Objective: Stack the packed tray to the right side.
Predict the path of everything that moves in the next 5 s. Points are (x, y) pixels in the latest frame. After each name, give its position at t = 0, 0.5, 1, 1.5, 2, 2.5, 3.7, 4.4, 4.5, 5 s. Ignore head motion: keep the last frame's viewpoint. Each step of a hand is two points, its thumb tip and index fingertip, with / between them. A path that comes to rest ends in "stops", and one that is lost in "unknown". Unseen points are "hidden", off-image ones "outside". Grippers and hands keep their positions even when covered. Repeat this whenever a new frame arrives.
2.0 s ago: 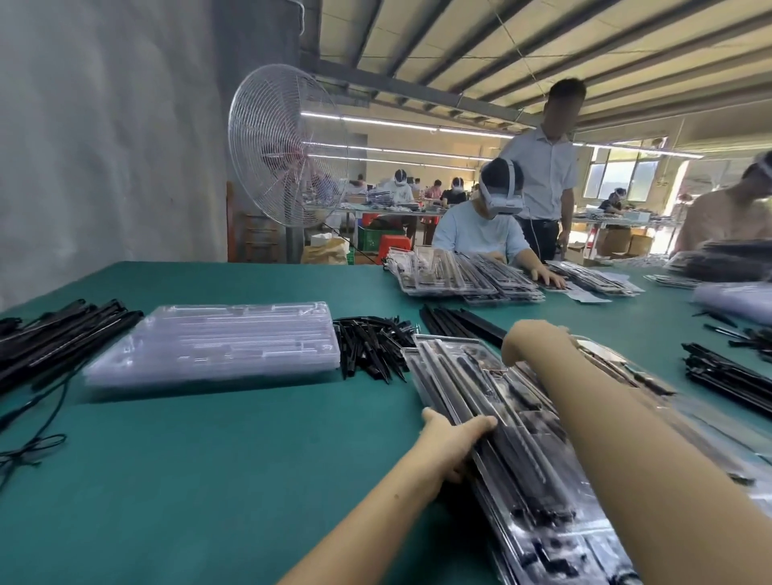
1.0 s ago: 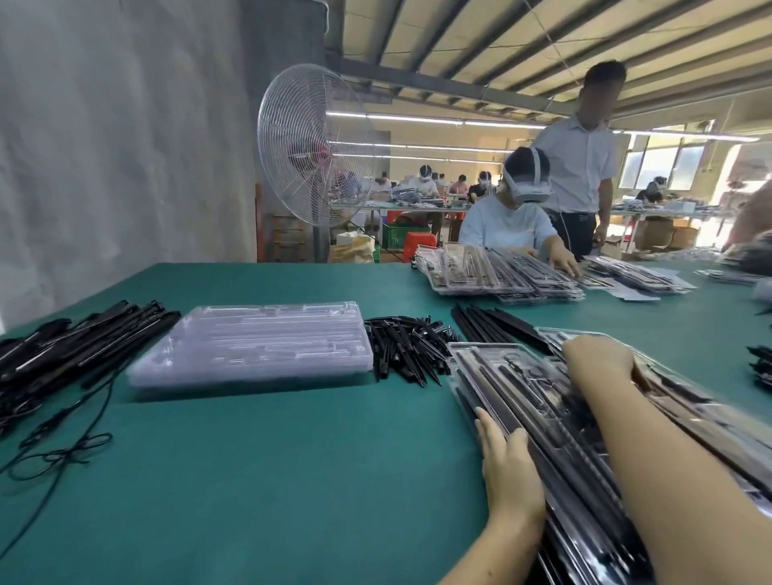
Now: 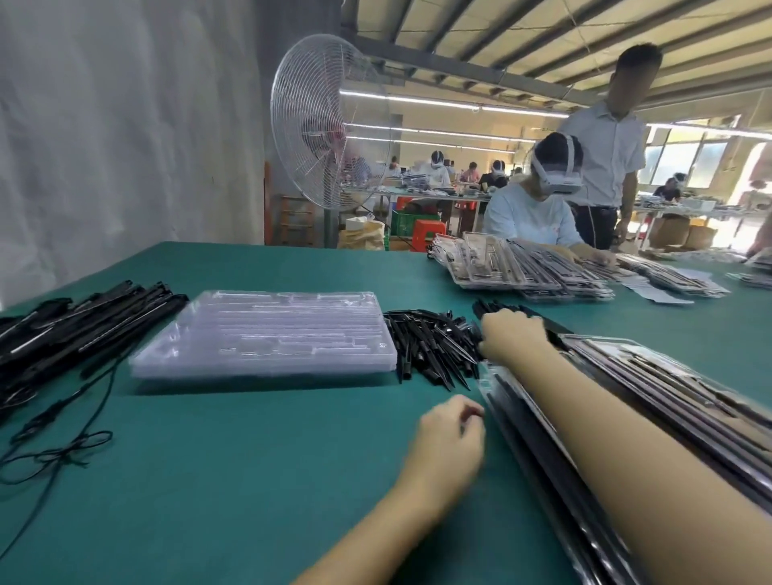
packed clear plastic tray with black parts: (567, 452) (520, 381) stops
left hand: (472, 413)/(480, 402) (285, 380)/(301, 379) (285, 384)/(301, 383) (284, 383)/(302, 383) (348, 346)/(346, 352) (349, 351)/(345, 359) (350, 356)/(350, 360) (265, 358)/(264, 363) (263, 356)/(263, 364) (250, 353)/(255, 359)
right hand: (491, 339)/(490, 338) (346, 362)/(352, 360) (350, 356)/(352, 360) (356, 353)/(355, 361) (355, 347)/(355, 359) (365, 357)/(353, 355) (366, 354)/(354, 357) (370, 353)/(354, 358) (371, 353)/(355, 358) (364, 355)/(352, 356)

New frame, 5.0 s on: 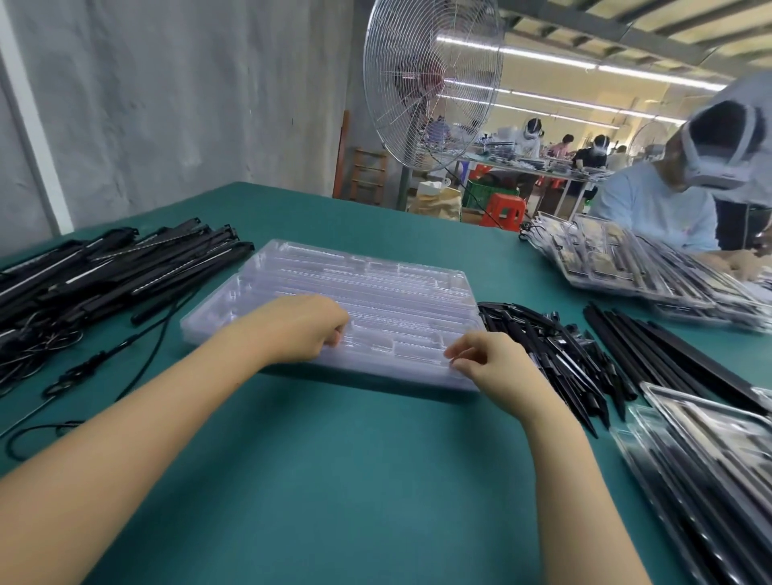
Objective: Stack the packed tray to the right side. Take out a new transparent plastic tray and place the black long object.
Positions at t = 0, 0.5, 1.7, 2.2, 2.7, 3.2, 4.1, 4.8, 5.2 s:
transparent hinged plastic tray: (350, 304) (353, 305) (352, 305) (354, 303) (360, 299) (354, 293) (350, 260) (351, 257) (355, 256)
left hand: (317, 331)/(323, 341) (308, 332)/(334, 341) (333, 338)/(353, 347) (327, 335)/(355, 343) (366, 346)/(367, 340) (356, 320)/(363, 332) (349, 256)/(357, 262) (340, 274)/(361, 280) (345, 254)/(370, 255)
right hand: (459, 361)/(445, 360) (370, 337)/(380, 354) (373, 346)/(403, 330) (373, 342)/(397, 334) (383, 325)/(400, 338) (378, 361)/(383, 367) (378, 309)/(402, 278) (377, 303)/(395, 298) (376, 309)/(393, 293)

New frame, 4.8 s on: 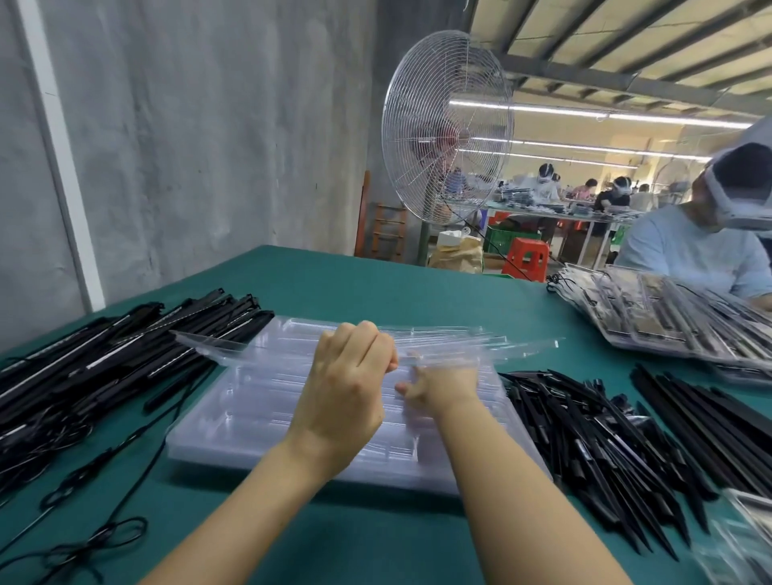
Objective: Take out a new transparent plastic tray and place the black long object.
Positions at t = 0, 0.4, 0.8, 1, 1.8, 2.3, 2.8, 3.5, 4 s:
transparent hinged plastic tray: (368, 344) (372, 343) (380, 321) (383, 317) (385, 351) (378, 350) (369, 349) (369, 325) (363, 313)
left hand: (357, 363)/(380, 370) (361, 340)/(388, 342) (360, 275)/(387, 282) (362, 264)/(390, 270) (358, 432)/(349, 454) (393, 361)/(395, 358) (370, 343)/(371, 313) (379, 335)/(375, 329) (375, 309)/(363, 328)
right hand: (399, 379)/(418, 371) (399, 385)/(416, 365) (400, 386)/(374, 355) (403, 391)/(369, 356) (402, 353)/(410, 346) (402, 359)/(404, 357) (399, 369)/(398, 358) (402, 374)/(401, 366) (397, 367)/(402, 344)

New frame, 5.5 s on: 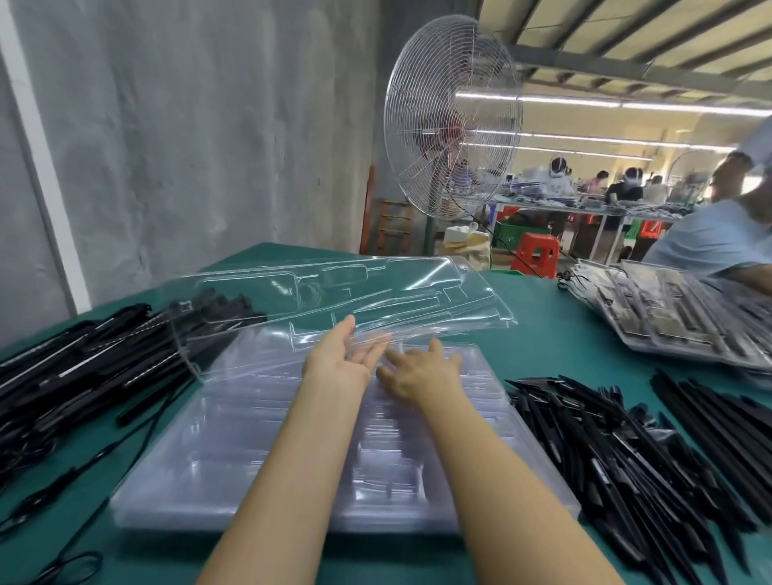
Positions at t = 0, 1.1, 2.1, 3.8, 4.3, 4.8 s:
transparent hinged plastic tray: (344, 320) (353, 288) (351, 254) hidden hidden hidden
left hand: (364, 319)/(364, 326) (361, 318)/(367, 335) (219, 284)/(197, 284) unknown
right hand: (386, 362)/(393, 354) (377, 371)/(379, 357) (268, 419)/(281, 371) unknown

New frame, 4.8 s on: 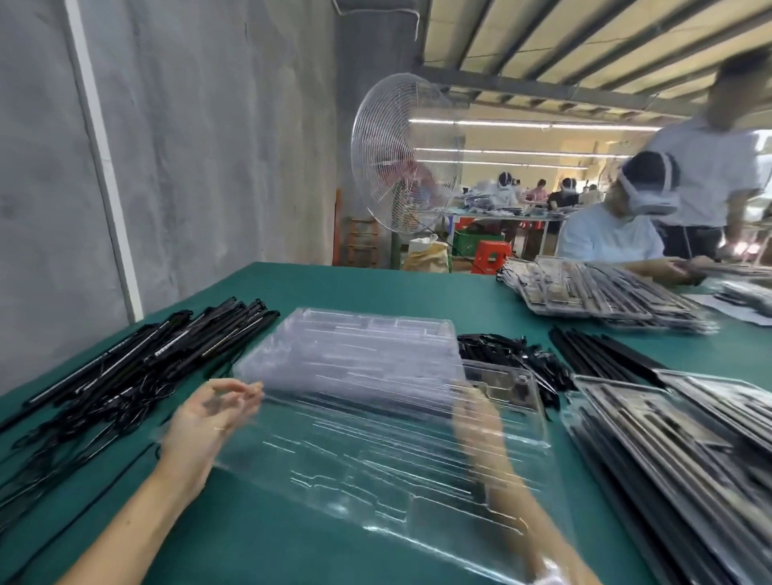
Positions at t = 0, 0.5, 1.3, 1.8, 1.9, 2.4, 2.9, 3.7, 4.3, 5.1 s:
transparent hinged plastic tray: hidden hidden (408, 457) (405, 447) (405, 448) (406, 448) (395, 441) (404, 448) (393, 445) (372, 443)
long black tube: hidden hidden hidden hidden hidden (556, 300) (476, 378) (455, 421) (405, 458) (383, 467)

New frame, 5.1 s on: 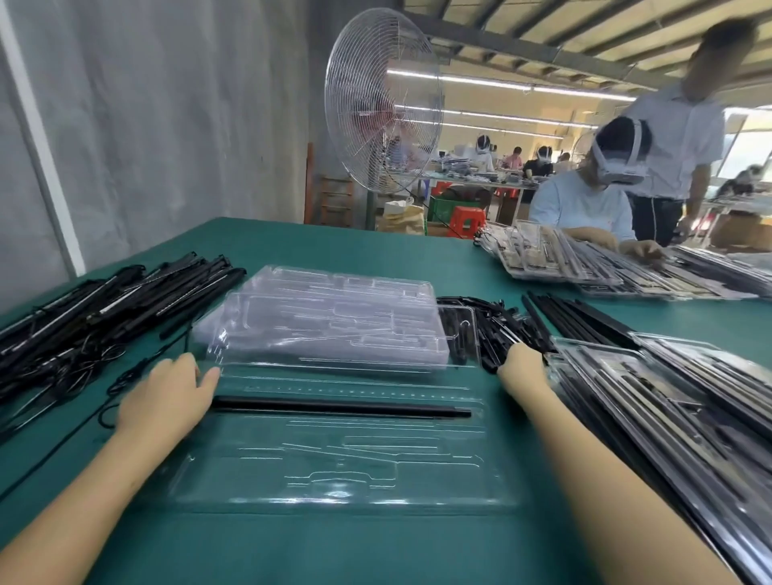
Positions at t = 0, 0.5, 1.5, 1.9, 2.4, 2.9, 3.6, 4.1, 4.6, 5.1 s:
transparent hinged plastic tray: (347, 404) (346, 402) (379, 416) (380, 418) (379, 418) (383, 414) (386, 412) (394, 410) stops
short black pointed stake: hidden hidden (459, 395) (451, 415) (445, 460) (429, 454) (441, 455) (442, 453) (454, 448) (450, 449)
left hand: (210, 368)/(192, 384) (217, 374)/(197, 384) (255, 397)/(249, 396) (255, 396)/(249, 396) (255, 394)/(248, 396) (256, 384)/(252, 382) (250, 385)/(255, 375) (235, 376)/(237, 377) (235, 405)/(249, 407) (136, 367)/(136, 361)
right hand: (514, 370)/(513, 370) (518, 380)/(517, 371) (462, 386)/(458, 385) (459, 414)/(454, 407) (485, 450)/(468, 423) (468, 448)/(468, 444) (461, 454)/(463, 451) (458, 449)/(468, 446) (467, 435)/(477, 442) (455, 454)/(476, 441)

